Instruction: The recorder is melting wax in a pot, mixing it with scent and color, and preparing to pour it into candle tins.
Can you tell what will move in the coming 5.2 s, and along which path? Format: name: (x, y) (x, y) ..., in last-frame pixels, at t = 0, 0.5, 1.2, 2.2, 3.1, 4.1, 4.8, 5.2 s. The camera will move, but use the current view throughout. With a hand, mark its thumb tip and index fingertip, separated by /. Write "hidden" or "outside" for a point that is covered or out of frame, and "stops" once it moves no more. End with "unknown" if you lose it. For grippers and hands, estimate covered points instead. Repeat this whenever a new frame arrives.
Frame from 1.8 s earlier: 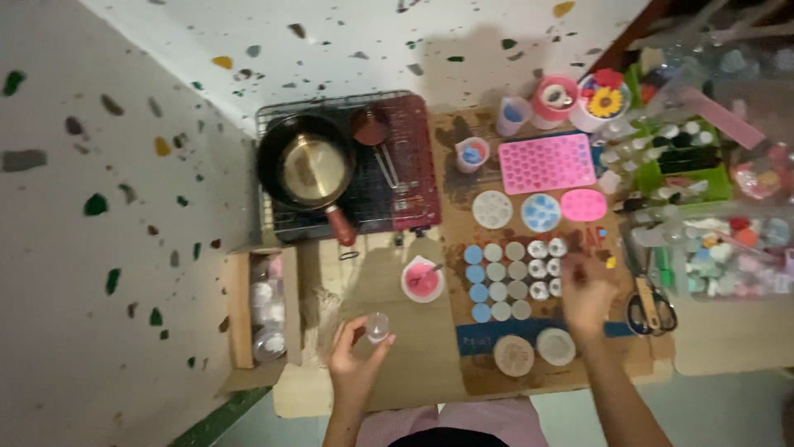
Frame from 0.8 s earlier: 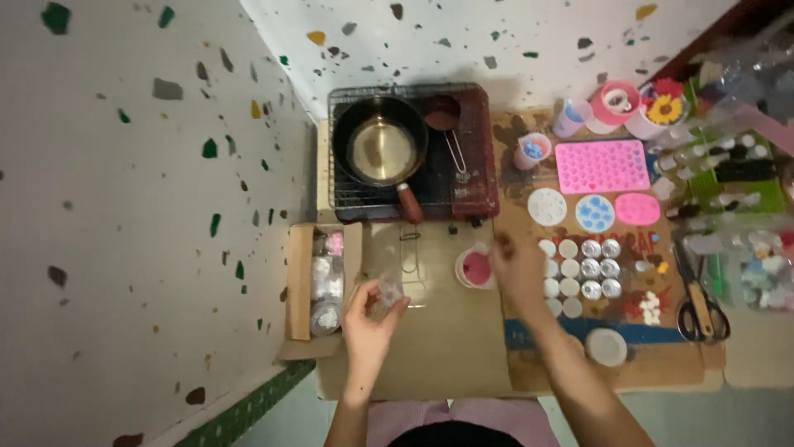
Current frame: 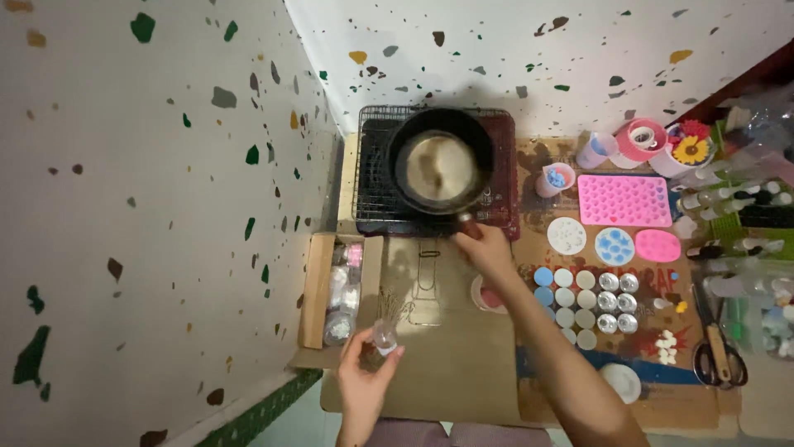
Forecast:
small clear bottle: (385, 337) (411, 333) (423, 335) (416, 335) (415, 346) (444, 314) (459, 305) (470, 299)
black saucepan with wooden handle: (440, 161) (553, 234) (576, 276) (582, 273) (415, 167) stops
thin metal spoon: (502, 294) (502, 294) (502, 294) (502, 294) hidden (513, 293) (509, 301) (526, 324)
left hand: (399, 352)/(381, 333) (423, 349)/(407, 325) (432, 355)/(419, 327) (429, 351)/(412, 330) (428, 363)/(411, 340) (456, 331)/(440, 308) (470, 322)/(458, 297) (473, 311)/(470, 289)
right hand: (457, 241)/(462, 247) (567, 330)/(574, 341) (583, 363)/(592, 357) (579, 363)/(585, 370) (430, 234)/(433, 238) (517, 304)/(509, 286) (509, 311)/(506, 307) (533, 337)/(523, 327)

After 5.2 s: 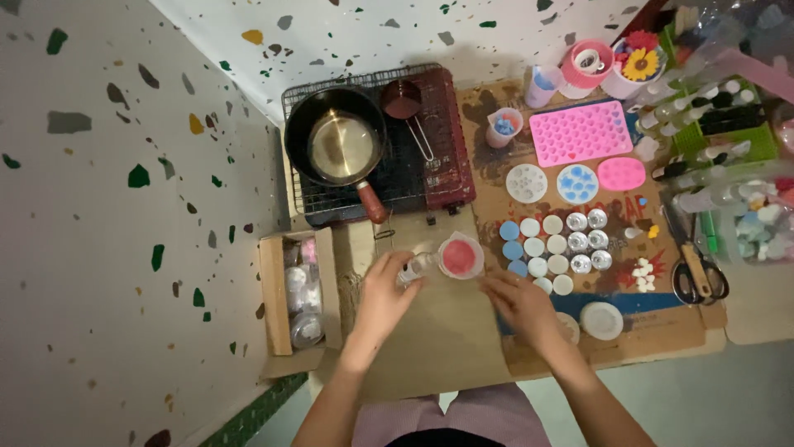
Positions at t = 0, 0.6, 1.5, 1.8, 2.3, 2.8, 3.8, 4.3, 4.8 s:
small clear bottle: (416, 267) (436, 257) stops
thin metal spoon: (483, 278) (494, 258) stops
left hand: (421, 278)/(413, 257) (430, 269)/(430, 246) (428, 265)/(432, 247) stops
right hand: (488, 290)/(478, 282) (542, 255)/(529, 256) (537, 253)/(523, 255) (537, 254)/(523, 256) (536, 255)/(522, 257) (537, 257)/(523, 257) (538, 257)/(525, 259) (536, 256)/(523, 255) (535, 251)/(520, 251)

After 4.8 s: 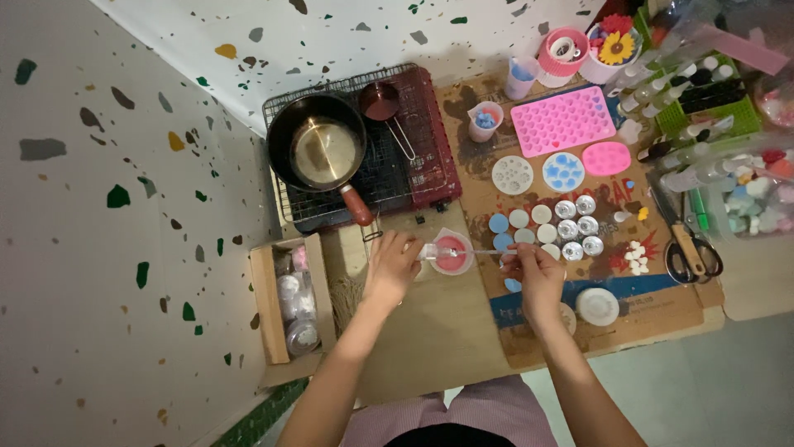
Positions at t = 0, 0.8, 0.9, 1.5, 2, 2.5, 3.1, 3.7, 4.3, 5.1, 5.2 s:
small clear bottle: (429, 252) (425, 249) (425, 249) (428, 255) (431, 253) (431, 252) (431, 251) (431, 251) (423, 247) (416, 292) (430, 289)
thin metal spoon: (483, 252) (479, 254) (479, 254) (483, 256) (484, 255) (484, 254) (484, 254) (485, 254) (467, 258) (450, 234) (447, 230)
left hand: (416, 262)/(422, 248) (422, 261)/(419, 245) (422, 261)/(419, 244) (424, 266)/(423, 247) (418, 262)/(422, 246) (418, 261)/(423, 248) (419, 262)/(424, 247) (418, 262)/(422, 246) (433, 259)/(425, 237) (426, 307)/(408, 285) (440, 307)/(422, 283)
right hand: (526, 247)/(511, 248) (533, 248)/(517, 251) (535, 250)/(520, 252) (531, 252)/(516, 254) (530, 249)/(514, 252) (528, 248)/(511, 252) (529, 248)/(511, 251) (529, 248)/(513, 252) (472, 266)/(470, 260) (456, 251)/(459, 250) (514, 240)/(512, 222)

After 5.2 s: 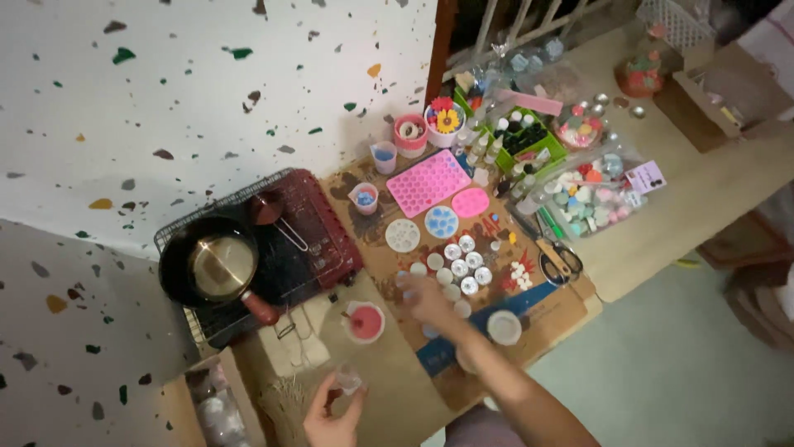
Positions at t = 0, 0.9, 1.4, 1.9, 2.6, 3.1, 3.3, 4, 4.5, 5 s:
small clear bottle: (347, 379) (504, 272) (507, 260) (518, 254) (492, 164) hidden hidden hidden hidden hidden
thin metal spoon: (351, 319) (351, 319) (351, 319) (351, 319) (351, 319) (351, 319) (355, 315) (375, 313) stops
small clear bottle cap: (495, 245) (535, 250) (524, 239) (534, 234) hidden hidden hidden hidden hidden hidden
left hand: (362, 394)/(339, 375) (513, 286)/(500, 259) (512, 276)/(501, 247) (525, 260)/(512, 242) (432, 335)/(415, 328) (398, 362)/(355, 350) (392, 344)/(342, 329) (378, 343)/(351, 313) (382, 345)/(351, 313) (375, 342)/(345, 310)
right hand: (412, 303)/(405, 287) (555, 248)/(548, 240) (568, 272)/(535, 240) (535, 242)/(533, 237) (495, 162)/(505, 156) (392, 278)/(382, 267) (349, 307)/(337, 299) (378, 320)/(375, 315) (375, 322)/(372, 319) (376, 331)/(380, 330)

